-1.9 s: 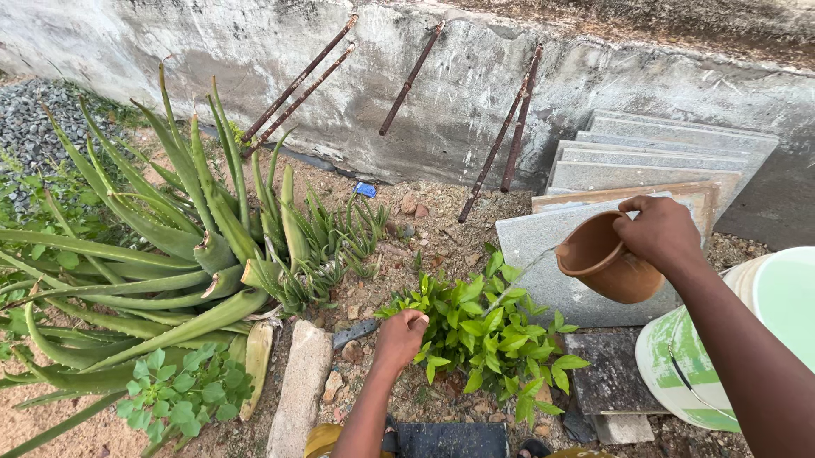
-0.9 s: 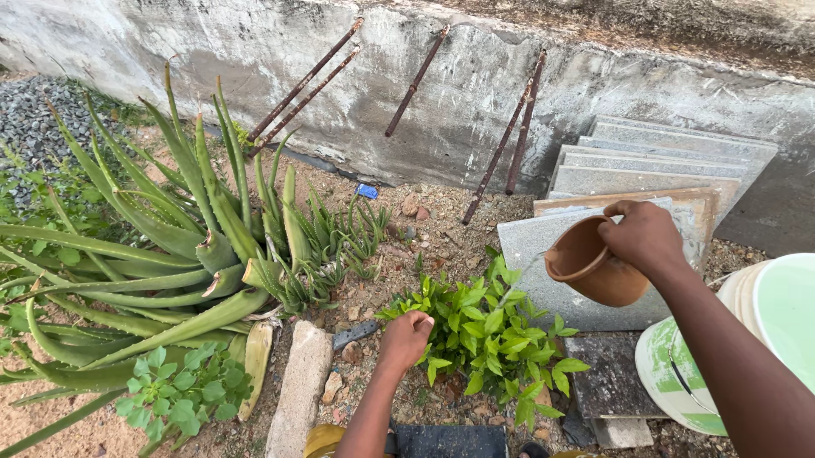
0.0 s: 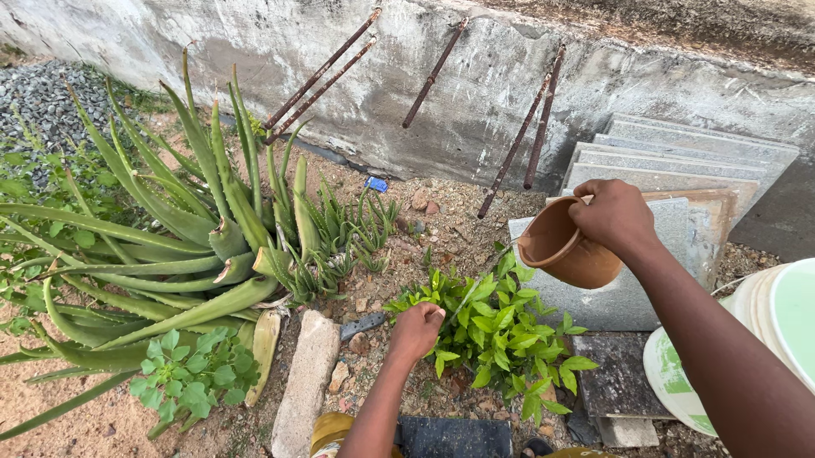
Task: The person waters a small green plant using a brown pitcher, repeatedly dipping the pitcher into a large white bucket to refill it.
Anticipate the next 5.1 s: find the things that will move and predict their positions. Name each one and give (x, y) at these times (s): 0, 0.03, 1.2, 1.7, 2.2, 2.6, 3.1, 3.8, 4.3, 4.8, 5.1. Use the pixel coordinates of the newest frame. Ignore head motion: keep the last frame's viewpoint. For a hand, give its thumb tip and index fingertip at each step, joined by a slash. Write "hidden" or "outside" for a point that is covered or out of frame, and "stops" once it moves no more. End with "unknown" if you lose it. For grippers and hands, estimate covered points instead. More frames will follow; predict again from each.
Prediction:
brown pitcher: (570, 243) (572, 243) (616, 261) (613, 265) (617, 265) (627, 273) (648, 293) (624, 286) (578, 256) (568, 249) (590, 258)
left hand: (442, 314)/(438, 311) (442, 314)/(438, 311) (471, 288)/(450, 250) (442, 271)/(423, 247) (435, 272)/(423, 250) (438, 275)/(447, 265) (437, 279)/(452, 280) (439, 279)/(451, 284) (436, 280)/(447, 284) (439, 283)/(446, 288) (440, 285)/(447, 288)
right hand: (577, 210)/(578, 196) (577, 210)/(579, 196) (623, 226)/(627, 211) (622, 231)/(625, 215) (626, 232)/(628, 216) (635, 239)/(638, 223) (655, 258)/(659, 243) (627, 250)/(628, 236) (579, 224)/(582, 209) (570, 217)/(571, 201) (591, 224)/(594, 209)

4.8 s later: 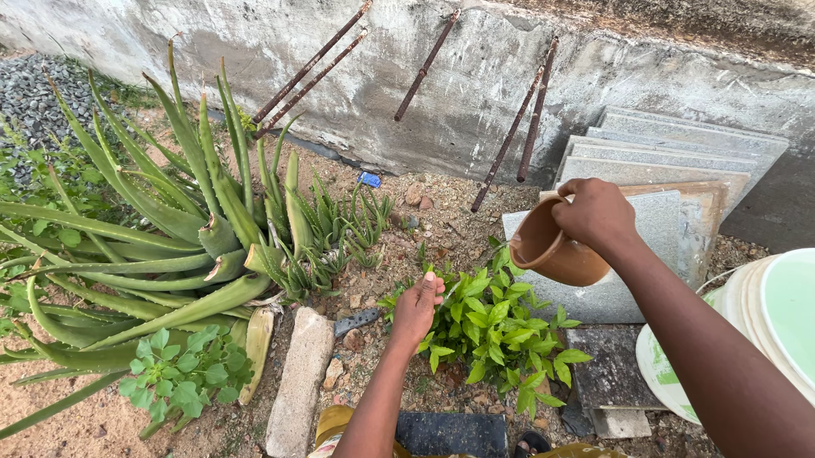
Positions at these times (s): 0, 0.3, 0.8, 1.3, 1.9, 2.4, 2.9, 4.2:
brown pitcher: (560, 243) (582, 252) (620, 267) (805, 283) outside outside outside outside
left hand: (432, 278)/(440, 283) (433, 280)/(440, 284) (434, 282)/(439, 286) (424, 291)/(429, 295) (427, 300)/(426, 305) (429, 300)/(426, 310) (431, 301)/(428, 309) (436, 297)/(429, 301)
right hand: (562, 210)/(563, 195) (583, 217)/(585, 202) (628, 233)/(633, 217) outside outside outside outside outside

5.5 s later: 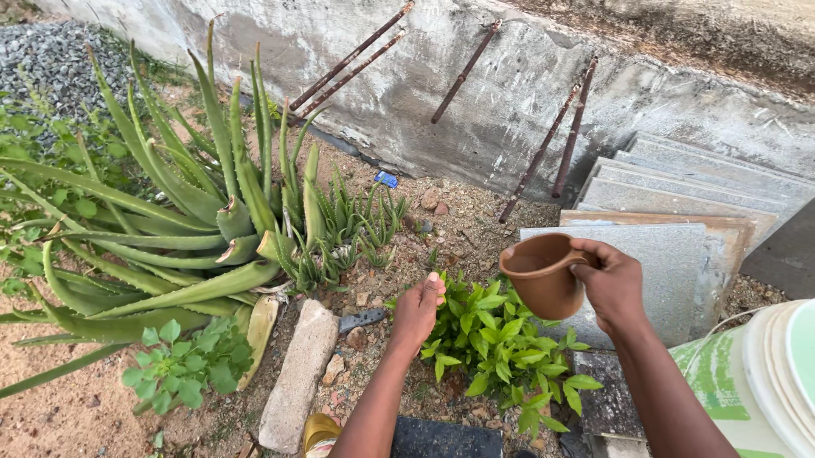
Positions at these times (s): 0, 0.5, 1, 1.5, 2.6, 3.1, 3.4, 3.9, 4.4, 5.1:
brown pitcher: (544, 275) (518, 273) (528, 272) (560, 283) (620, 307) (632, 313) (632, 316) (634, 316) (630, 308) (596, 269)
right hand: (573, 267)/(573, 243) (537, 258)/(534, 239) (548, 258)/(543, 238) (584, 267)/(579, 247) (651, 292)/(648, 271) (664, 297)/(662, 276) (663, 299)/(661, 279) (666, 300)/(663, 281) (662, 291)/(657, 272) (626, 248)/(620, 228)

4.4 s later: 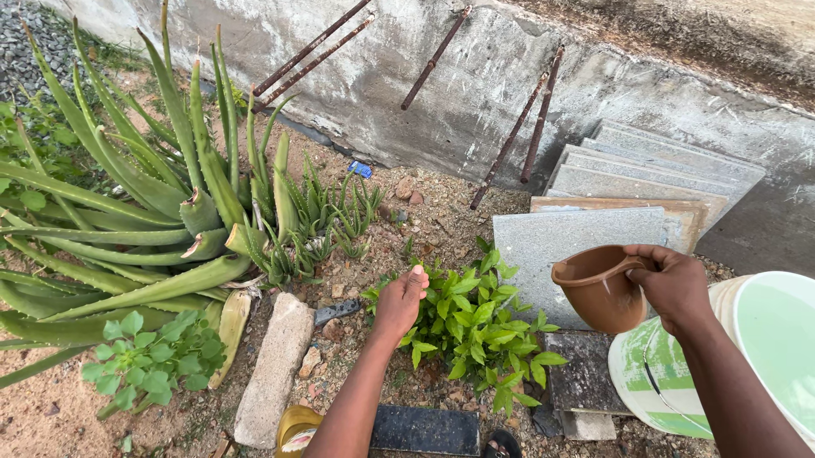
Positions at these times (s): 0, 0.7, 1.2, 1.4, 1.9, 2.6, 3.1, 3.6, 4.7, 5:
brown pitcher: (601, 289) (570, 252) (541, 235) (527, 229) (510, 214) (541, 211) (571, 225) (596, 238) (635, 255) (642, 259)
right hand: (630, 271)/(625, 253) (597, 231)/(591, 212) (569, 213)/(561, 194) (552, 205)/(544, 186) (530, 188)/(521, 169) (566, 183)/(559, 163) (597, 199)/(589, 180) (625, 212)/(617, 194) (668, 231)/(660, 209) (675, 235)/(669, 213)

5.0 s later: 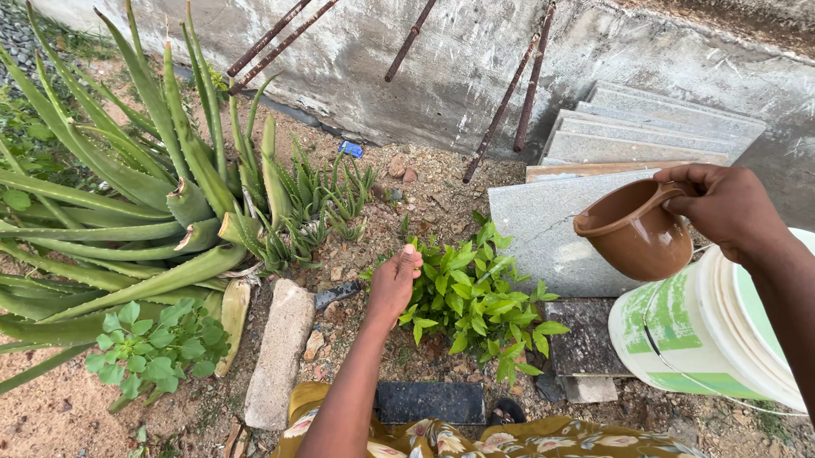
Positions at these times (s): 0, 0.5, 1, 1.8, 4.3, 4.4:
brown pitcher: (635, 229) (653, 232) (672, 238) (650, 221) hidden (814, 334)
right hand: (669, 202)/(662, 181) (688, 204)/(683, 184) (705, 208)/(699, 186) (683, 190)/(678, 172) unknown

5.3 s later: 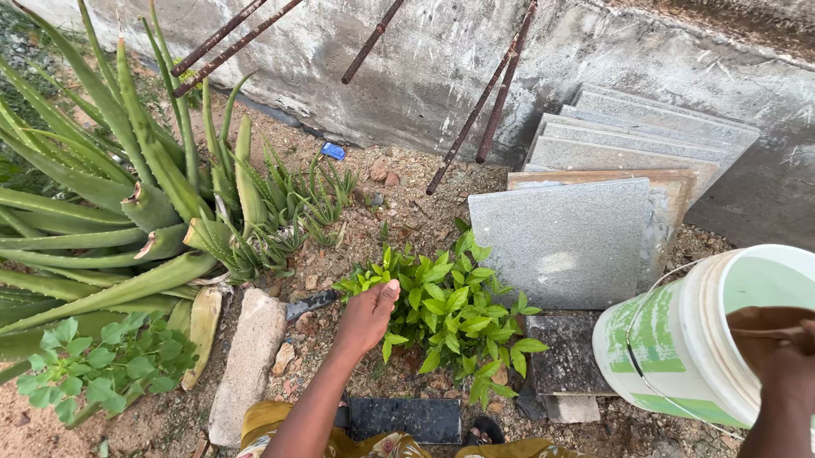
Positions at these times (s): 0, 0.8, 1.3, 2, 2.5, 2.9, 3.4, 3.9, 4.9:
brown pitcher: (769, 338) (659, 300) (590, 276) (577, 275) (577, 281) (569, 281) (569, 282) (573, 284) (588, 285)

